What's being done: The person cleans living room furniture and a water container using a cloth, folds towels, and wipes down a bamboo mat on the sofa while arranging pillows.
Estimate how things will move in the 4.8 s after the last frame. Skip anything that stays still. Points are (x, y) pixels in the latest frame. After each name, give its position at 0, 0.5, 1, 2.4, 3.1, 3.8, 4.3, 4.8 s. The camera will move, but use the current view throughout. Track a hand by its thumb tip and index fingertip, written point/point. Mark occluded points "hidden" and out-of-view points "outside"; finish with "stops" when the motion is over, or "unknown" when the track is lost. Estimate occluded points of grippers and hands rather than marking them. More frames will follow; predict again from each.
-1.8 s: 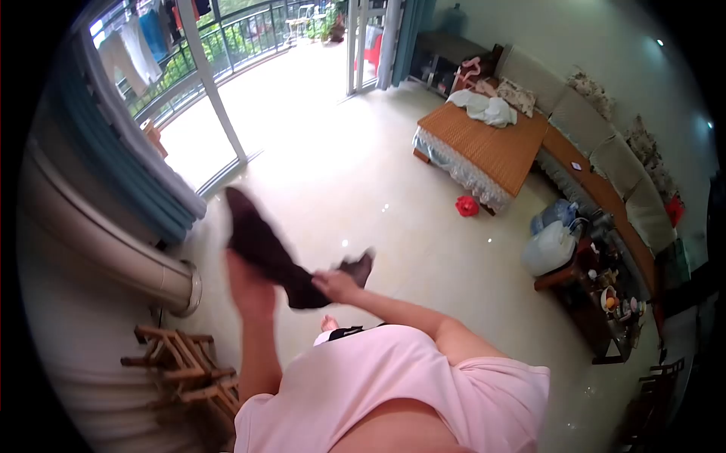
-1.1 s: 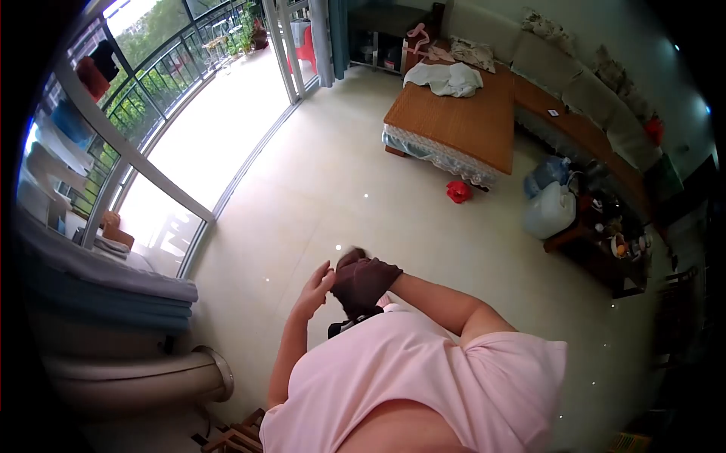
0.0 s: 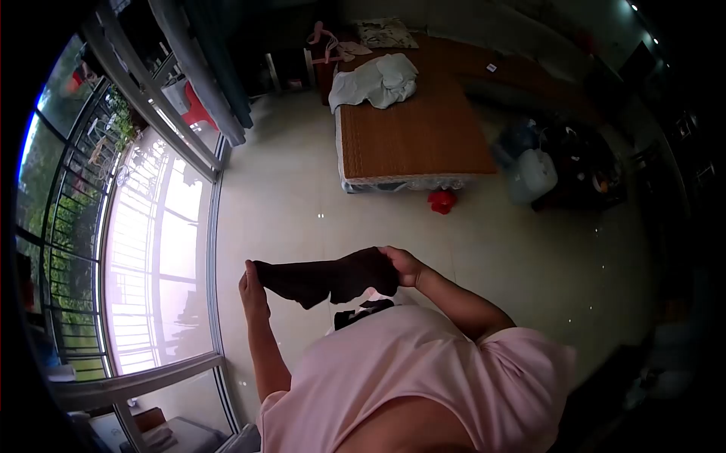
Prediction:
dark brown cloth: (329, 276) (279, 196) (260, 134) (275, 7) (284, 33) stops
pink pedal resistance band: (323, 44) (323, 44) (323, 44) (323, 44) (323, 44) (310, 18) (299, 4) outside
left hand: (245, 259)/(263, 271) (240, 179)/(245, 184) (207, 100)/(209, 106) (247, 9)/(246, 12) (266, 22)/(260, 23) (310, 5)/(320, 1) outside outside
right hand: (374, 245)/(355, 256) (309, 156)/(306, 155) (283, 98)/(293, 85) (293, 0)/outside (324, 23)/(328, 20) outside outside (293, 13)/(295, 7)

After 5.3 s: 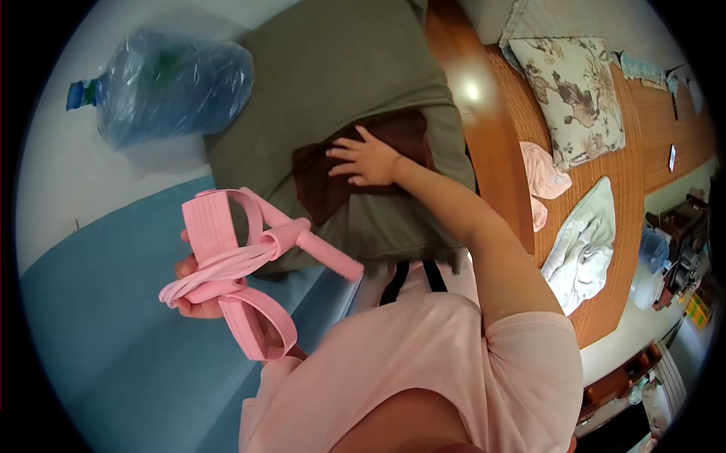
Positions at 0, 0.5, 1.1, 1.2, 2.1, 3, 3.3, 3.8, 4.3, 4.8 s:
dark brown cloth: (361, 162) (405, 221) (372, 7) (379, 30) (340, 19) (356, 250) (368, 76) (423, 226) (501, 100) (457, 57)
pink pedal resistance band: (244, 260) (217, 244) (291, 221) (293, 216) (304, 259) (194, 283) (189, 170) (285, 50) stops
left hand: (177, 298)/(184, 273) (164, 263)/(177, 249) (323, 202)/(310, 190) (325, 188)/(312, 180) (338, 255)/(332, 253) (149, 311)/(151, 299) (116, 163)/(119, 150) outside (331, 55)/(309, 37) (376, 63)/(361, 36)
right hand: (352, 182)/(333, 172) (385, 252)/(383, 241) (351, 32)/(348, 21) (355, 58)/(351, 48) (299, 47)/(301, 41) (343, 274)/(338, 271) (318, 66)/(310, 59) (422, 250)/(408, 245) (507, 82)/(504, 63) (420, 20)/(417, 8)

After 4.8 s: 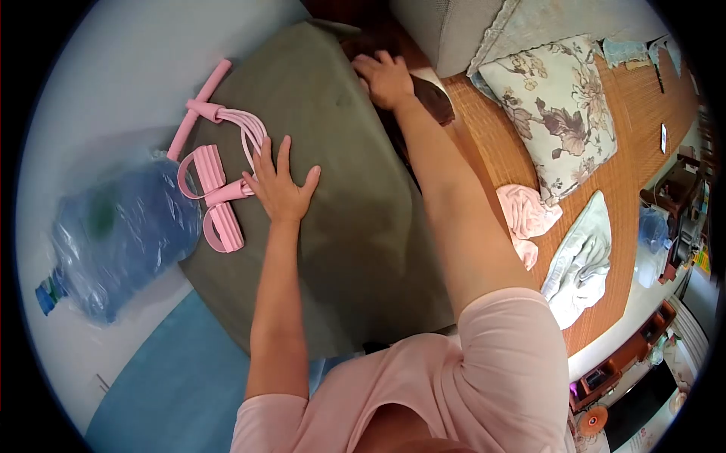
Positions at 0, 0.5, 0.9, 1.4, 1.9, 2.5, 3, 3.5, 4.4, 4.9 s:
dark brown cloth: (417, 95) (454, 142) (506, 268) (492, 253) (491, 237) outside outside (383, 51) (506, 265) (496, 269)
left hand: (316, 169)/(288, 139) (317, 170)/(288, 139) (315, 169)/(294, 141) (390, 205)/(374, 176) (402, 207)/(384, 177) (400, 209)/(378, 176) (401, 210)/(379, 177) (401, 206)/(380, 174) (403, 211)/(379, 176) (467, 266)/(463, 244)
right hand: (361, 77)/(355, 60) (442, 156)/(458, 132) (488, 268)/(505, 258) (483, 283)/(498, 271) (473, 245)/(481, 235) outside outside (358, 61)/(365, 42) (489, 301)/(502, 290) (577, 221)/(564, 217)

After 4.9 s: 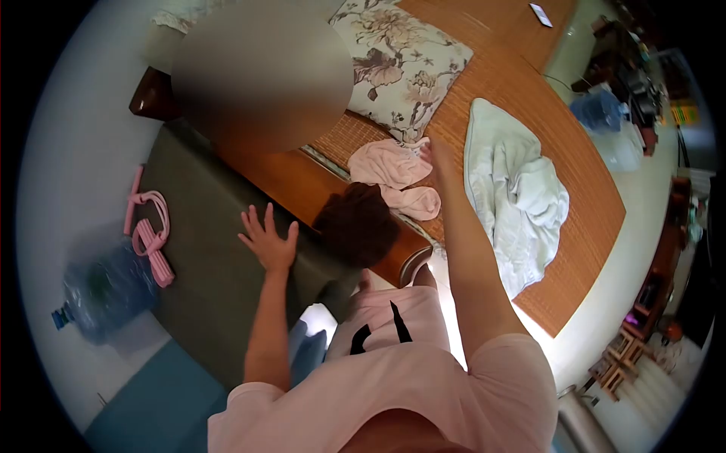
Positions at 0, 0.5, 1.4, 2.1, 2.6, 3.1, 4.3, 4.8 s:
floral pillow: (399, 66) (379, 67) hidden (160, 26) hidden hidden hidden hidden
white towel with bear patch: (517, 195) (517, 195) (517, 195) (517, 195) (517, 195) (532, 192) (593, 261) hidden
left hand: (292, 224)/(269, 206) (287, 223)/(276, 216) (276, 232)/(267, 227) (275, 227)/(267, 221) (280, 219)/(260, 206) (488, 137)/(459, 130) (502, 169)/(509, 155) unknown
right hand: (429, 132)/(424, 140) (416, 69)/(414, 76) unknown

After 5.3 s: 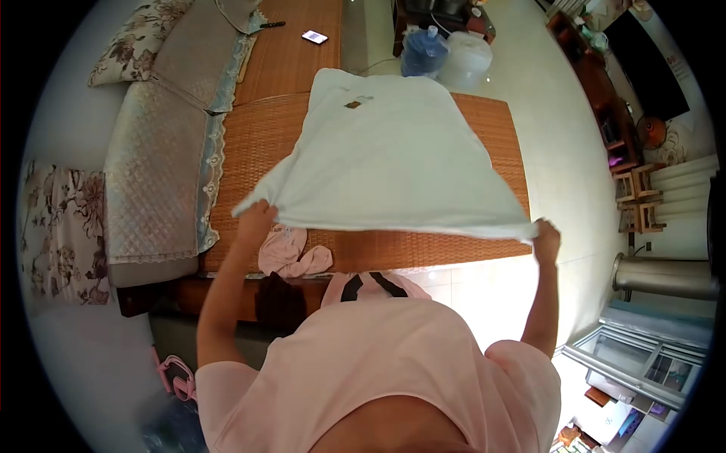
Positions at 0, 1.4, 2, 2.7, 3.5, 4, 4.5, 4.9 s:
white towel with bear patch: (391, 164) (383, 189) (394, 128) (262, 259) (340, 281) (362, 238) (390, 159) (407, 86)
left hand: (269, 218)/(270, 214) (313, 193)/(299, 198) (194, 122)/(205, 121) (62, 234)/(66, 218) (258, 5)/outside (295, 346)/(278, 286) (284, 126)/(277, 115) (294, 78)/(300, 68)
right hand: (537, 230)/(537, 226) (463, 228)/(475, 238) (609, 187)/(601, 184) (649, 223)/(648, 236) outside outside/(495, 16) (503, 86)/(513, 94) (516, 90)/(513, 93)

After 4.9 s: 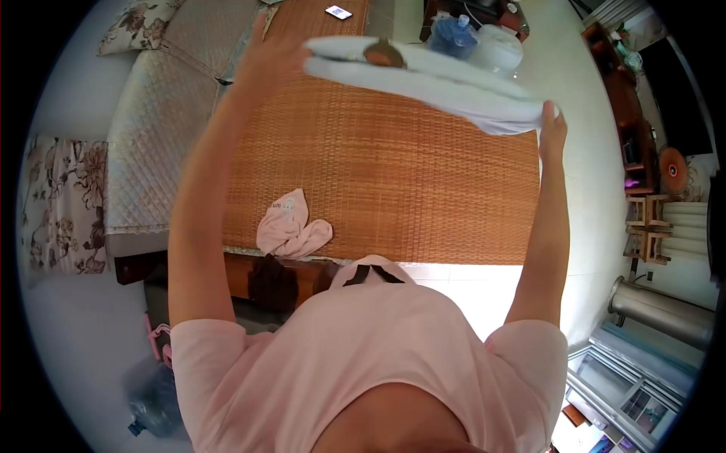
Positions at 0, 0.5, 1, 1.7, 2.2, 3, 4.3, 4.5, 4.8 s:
white towel with bear patch: (425, 82) (395, 188) (400, 171) (393, 168) (338, 165) (217, 202) (206, 212) stops
small pink towel: (290, 226) (290, 226) (290, 226) (290, 226) (290, 226) (274, 228) (327, 212) (308, 204) (317, 187)
left hand: (300, 60)/(307, 49) (331, 227)/(334, 225) (340, 148)/(344, 141) (354, 169)/(337, 169) (304, 181)/(309, 188) (243, 242)/(233, 234) (327, 203)/(320, 198) (304, 199)/(306, 194) (287, 218)/(293, 214)
right hand: (547, 101)/(543, 103) (443, 239)/(451, 236) (458, 166)/(466, 174) (447, 206)/(462, 208) (424, 154)/(429, 156) (287, 220)/(282, 202) (345, 198)/(341, 198) (340, 190)/(336, 192) (366, 148)/(355, 148)

